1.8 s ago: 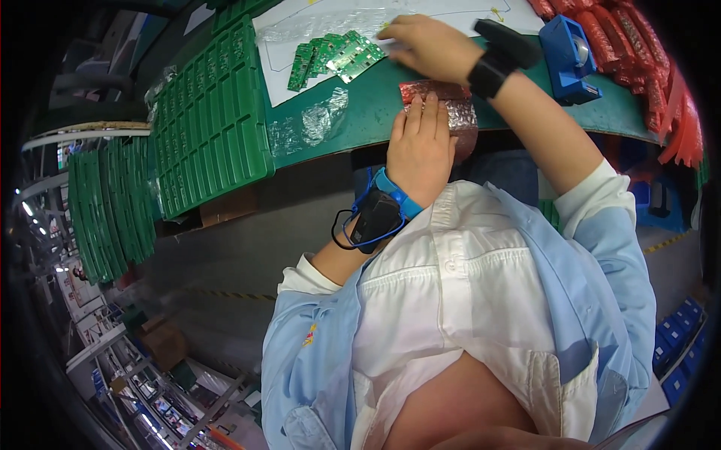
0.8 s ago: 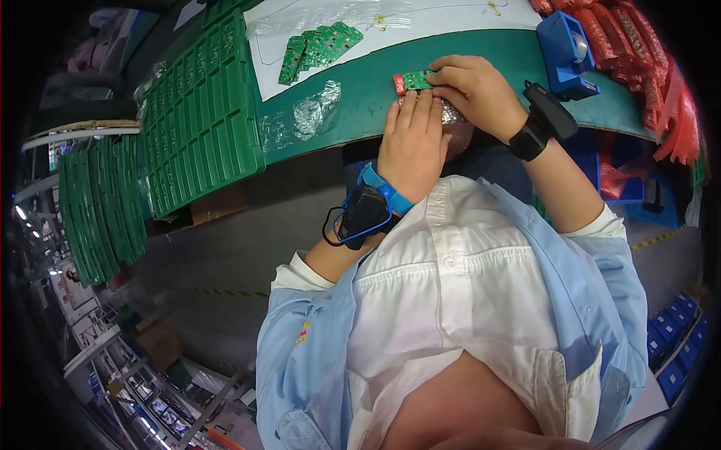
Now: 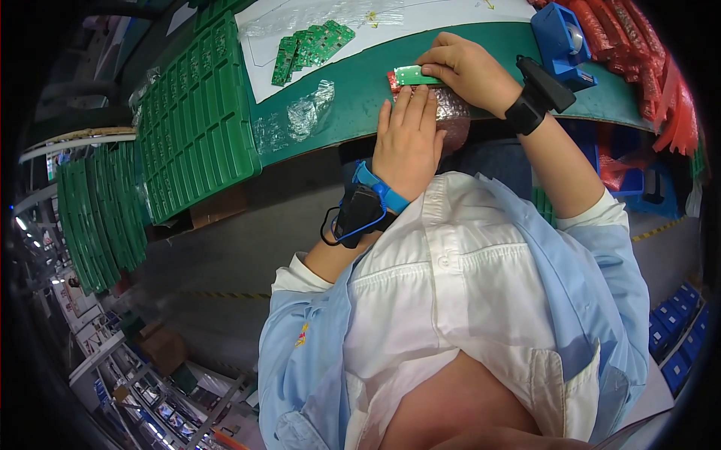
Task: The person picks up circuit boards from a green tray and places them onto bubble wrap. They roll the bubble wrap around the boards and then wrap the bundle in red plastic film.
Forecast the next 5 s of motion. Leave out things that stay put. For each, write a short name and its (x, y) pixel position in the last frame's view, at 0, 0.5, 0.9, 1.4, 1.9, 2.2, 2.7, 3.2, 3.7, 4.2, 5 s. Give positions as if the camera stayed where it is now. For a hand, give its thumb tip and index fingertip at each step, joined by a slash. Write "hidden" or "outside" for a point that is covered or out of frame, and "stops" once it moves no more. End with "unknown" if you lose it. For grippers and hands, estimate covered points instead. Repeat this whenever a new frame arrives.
red bubble wrap strip: (447, 106) (446, 107) (434, 95) (442, 97) (439, 97) (441, 94) (443, 105) (447, 104) (441, 102) (439, 101) (446, 94)
green circuit board: (338, 38) (338, 38) (338, 38) (338, 38) (325, 54) (347, 42) (414, 74) (416, 76) (418, 78) hidden hidden
right hand: (426, 66)/(421, 59) (431, 75)/(423, 60) (429, 72)/(426, 61) (441, 73)/(431, 61) (337, 47)/(332, 35) (367, 45)/(372, 34) (432, 83)/(428, 66) (433, 74)/(423, 62) (432, 75)/(426, 64) (444, 93)/(433, 84) (454, 80)/(438, 54)

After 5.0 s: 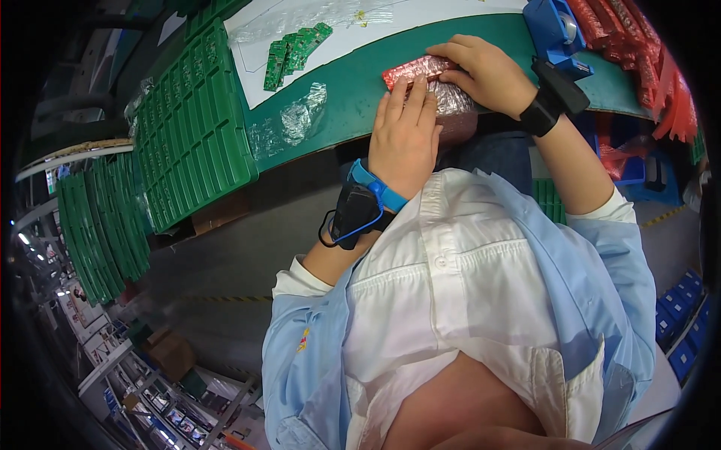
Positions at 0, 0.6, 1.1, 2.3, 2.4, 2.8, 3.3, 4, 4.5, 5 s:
red bubble wrap strip: (440, 90) (443, 89) (446, 84) (453, 95) (453, 95) (453, 96) (451, 101) (454, 97) (450, 95) (444, 92)
green circuit board: (317, 36) (317, 36) (317, 36) (409, 63) (411, 63) (425, 44) (413, 64) (421, 69) (424, 82) hidden
right hand: (448, 75)/(431, 50) (449, 68)/(426, 50) (461, 60)/(447, 40) (425, 55)/(418, 45) (427, 52)/(416, 42) (425, 46)/(410, 20) (430, 62)/(433, 40) (438, 67)/(429, 51) (447, 74)/(443, 60) (447, 82)/(443, 70)

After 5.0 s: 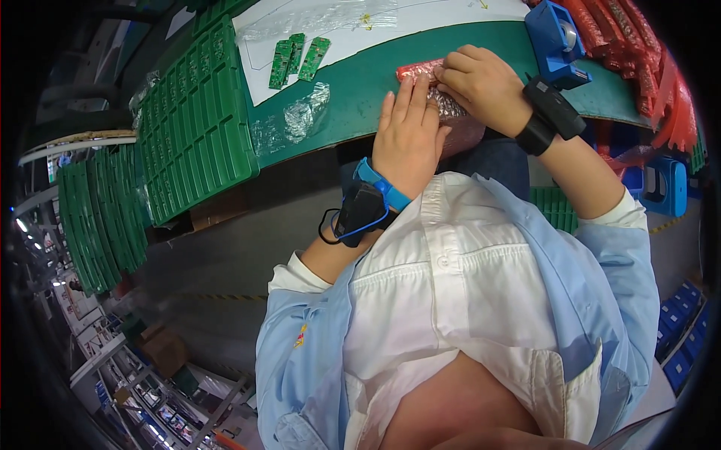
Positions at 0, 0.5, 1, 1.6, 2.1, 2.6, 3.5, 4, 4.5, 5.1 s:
red bubble wrap strip: (443, 97) (449, 97) (450, 96) (452, 105) (449, 105) (451, 106) (451, 101) (450, 97) (453, 129) (457, 105)
green circuit board: (314, 58) (314, 58) (399, 61) (424, 72) (423, 75) (427, 79) hidden hidden hidden hidden
green circuit board: (279, 64) (279, 64) (279, 64) (279, 64) (279, 64) (279, 64) (279, 64) (279, 64) (279, 73) (427, 74)
right hand: (447, 87)/(442, 75) (337, 39)/(323, 30) (408, 51)/(400, 44) (437, 67)/(431, 58) (443, 71)/(434, 54) (447, 82)/(429, 60) (448, 82)/(439, 69) (439, 36)/(426, 25) (289, 59)/(279, 56) (456, 73)/(440, 61)

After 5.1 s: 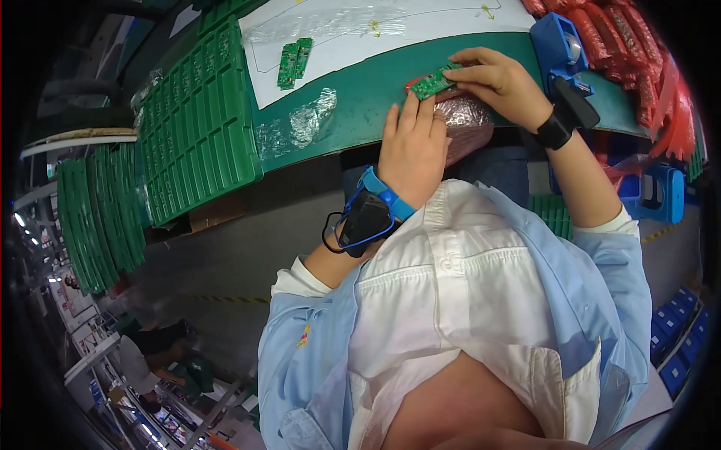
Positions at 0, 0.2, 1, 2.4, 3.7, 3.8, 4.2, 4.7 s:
green circuit board: (287, 65) (287, 65) (287, 65) (287, 65) (433, 77) (441, 77) (437, 78) (435, 80)
left hand: (445, 141)/(440, 115) (444, 139)/(439, 113) (449, 140)/(445, 121) (423, 117)/(414, 100) (428, 94)/(434, 77) (430, 92)/(435, 74) (427, 95)/(437, 78) (426, 102)/(430, 87)

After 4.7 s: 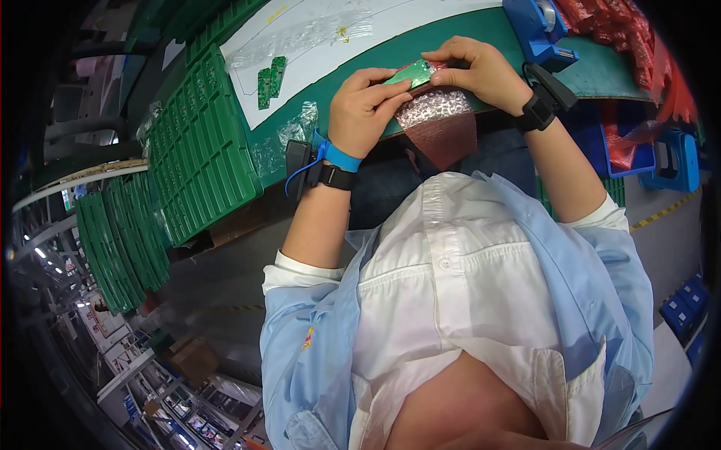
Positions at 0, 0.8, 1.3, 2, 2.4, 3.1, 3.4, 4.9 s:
red bubble wrap strip: (435, 107) (427, 108) (416, 99) (407, 114) (409, 111) stops
green circuit board: (264, 89) (264, 89) (264, 89) (264, 89) (264, 89) (264, 89) (264, 89) (400, 77)
left hand: (406, 99)/(407, 83) (413, 116)/(358, 82) (406, 96)/(373, 76) (389, 97)/(379, 85) (392, 97)/(385, 77) (400, 98)/(391, 76) (396, 97)/(381, 69) (401, 75)/(395, 67)
right hand: (434, 78)/(424, 59) (439, 82)/(419, 65) (436, 78)/(410, 56) (415, 94)/(390, 68) (424, 89)/(398, 56) (436, 76)/(421, 52) (418, 79)/(409, 65) (415, 81)/(410, 56)

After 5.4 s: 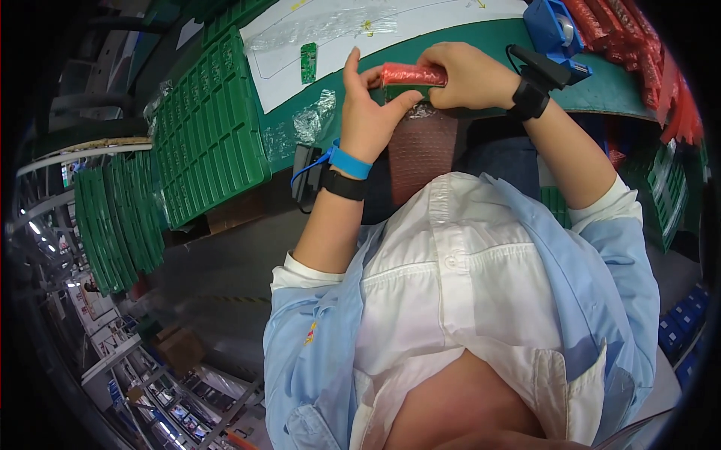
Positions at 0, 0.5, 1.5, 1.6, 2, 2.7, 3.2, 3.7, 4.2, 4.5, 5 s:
green circuit board: (309, 63) (309, 63) (310, 56) (306, 51) (393, 64) (414, 84) (417, 83) (412, 78) (412, 86) (407, 98) (400, 94)
left hand: (414, 94)/(368, 55) (398, 95)/(355, 60) (316, 64)/(298, 54) (318, 61)/(300, 48) (391, 67)/(379, 30) (382, 94)/(396, 85) (394, 98)/(405, 82) (388, 95)/(399, 81) (399, 106)/(403, 89) (394, 107)/(376, 87) (399, 104)/(411, 96)
right hand: (440, 89)/(426, 70) (425, 85)/(411, 66) (418, 92)/(422, 70) unknown

